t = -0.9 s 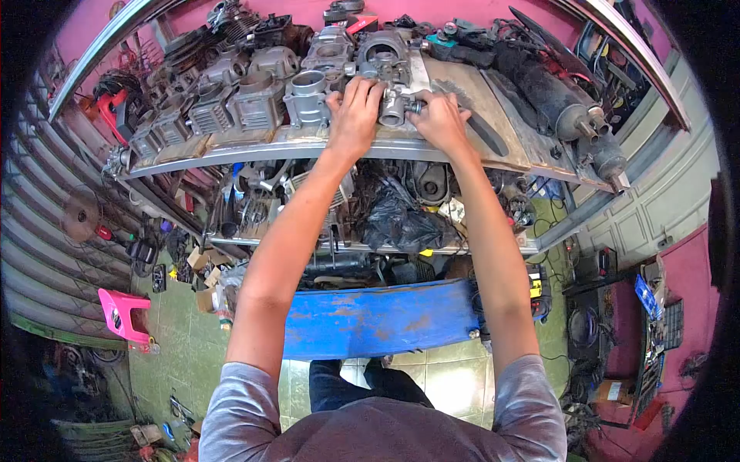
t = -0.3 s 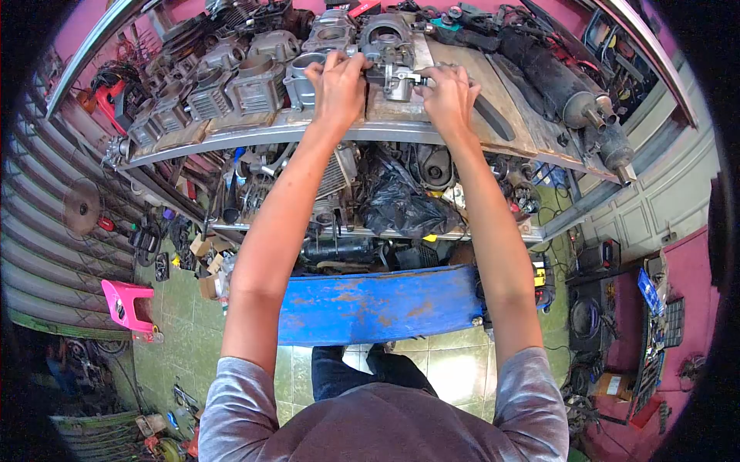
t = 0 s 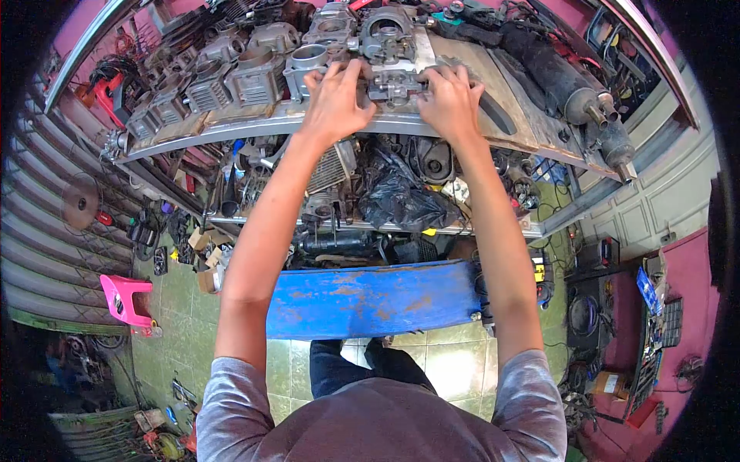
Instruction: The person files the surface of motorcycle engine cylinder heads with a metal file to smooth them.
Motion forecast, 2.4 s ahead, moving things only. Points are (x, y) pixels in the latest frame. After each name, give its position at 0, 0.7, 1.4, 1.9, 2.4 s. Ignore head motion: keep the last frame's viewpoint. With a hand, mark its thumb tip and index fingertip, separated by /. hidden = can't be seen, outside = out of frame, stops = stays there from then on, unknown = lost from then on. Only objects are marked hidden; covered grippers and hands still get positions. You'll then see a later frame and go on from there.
silver metal throttle body: (395, 89) (389, 75) (388, 69) hidden hidden
left hand: (372, 105)/(365, 69) (362, 71)/(362, 61) (358, 63)/(353, 53) (417, 116)/(427, 108) (510, 237)/(511, 239)
right hand: (419, 98)/(422, 81) (413, 80)/(410, 67) (416, 70)/(414, 57) (441, 120)/(442, 114) (513, 244)/(513, 243)

